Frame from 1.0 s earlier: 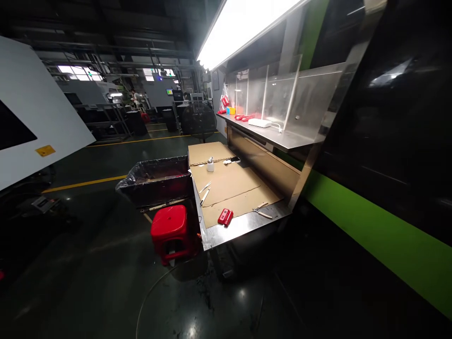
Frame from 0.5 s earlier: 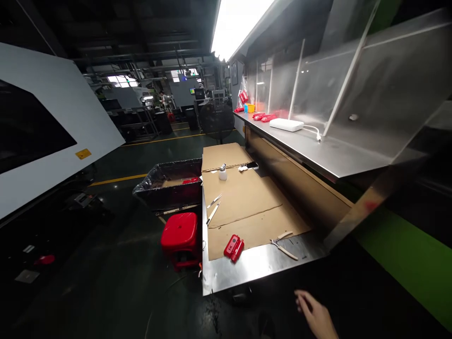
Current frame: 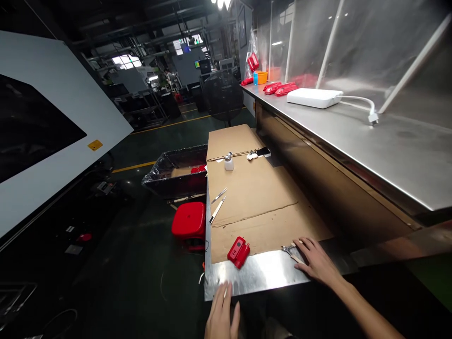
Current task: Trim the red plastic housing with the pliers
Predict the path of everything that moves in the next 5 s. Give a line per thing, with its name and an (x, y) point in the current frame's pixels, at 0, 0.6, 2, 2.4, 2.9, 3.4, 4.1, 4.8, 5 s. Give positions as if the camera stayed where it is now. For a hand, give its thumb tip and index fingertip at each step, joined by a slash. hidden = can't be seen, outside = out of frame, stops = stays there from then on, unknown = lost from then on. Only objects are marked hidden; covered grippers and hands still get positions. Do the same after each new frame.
red plastic housing: (239, 251) (239, 251) (229, 282) (238, 298) (241, 305) (256, 305) (262, 312) (263, 317) (265, 319)
cream-handled cutting pliers: (293, 252) (303, 276) (308, 281) (311, 292) (313, 287) (317, 288) (315, 323) outside outside
left hand: (233, 305)/(232, 286) (235, 283)/(229, 265) (212, 273)/(238, 260) (217, 276)/(264, 281) (225, 289)/(269, 293) (238, 290)/(280, 295) (234, 286)/(270, 267) (239, 286)/(257, 266) (240, 287)/(253, 272)
right hand: (298, 261)/(294, 242) (306, 287)/(311, 267) (316, 287)/(299, 268) (312, 289)/(297, 297) (316, 289)/(295, 272) (319, 292)/(301, 269) (308, 320)/(296, 280) (286, 335)/(280, 297) (291, 333)/(282, 299)

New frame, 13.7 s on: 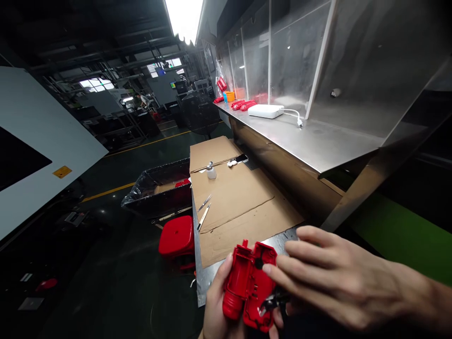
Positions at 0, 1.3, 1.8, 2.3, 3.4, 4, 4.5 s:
red plastic housing: (250, 284) (247, 285) (225, 280) (222, 290) (225, 269) (226, 270) (224, 274)
cream-handled cutting pliers: (278, 299) (339, 258) (324, 286) (311, 286) (308, 289) (304, 280) hidden
left hand: (238, 256)/(265, 255) (228, 269)/(269, 280) (202, 271)/(247, 259) (188, 293)/(226, 255) (204, 259)/(246, 247) (198, 257)/(249, 252) (194, 262)/(247, 255)
right hand: (298, 317)/(272, 284) (328, 252)/(326, 250) (330, 295)/(332, 300) (320, 292)/(321, 296) (314, 294)/(315, 298) (300, 290)/(304, 289) unknown

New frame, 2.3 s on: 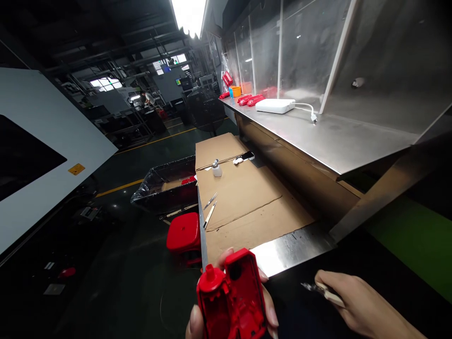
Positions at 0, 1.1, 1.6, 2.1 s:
red plastic housing: (232, 300) (234, 274) (235, 277) (232, 281)
cream-handled cutting pliers: (323, 292) (319, 294) (316, 285) hidden
left hand: (196, 302)/(235, 261) (212, 262)/(255, 253) (206, 262)/(259, 258) (202, 267)/(257, 261)
right hand: (333, 299)/(334, 303) (326, 300)/(328, 304) (311, 295)/(315, 294) unknown

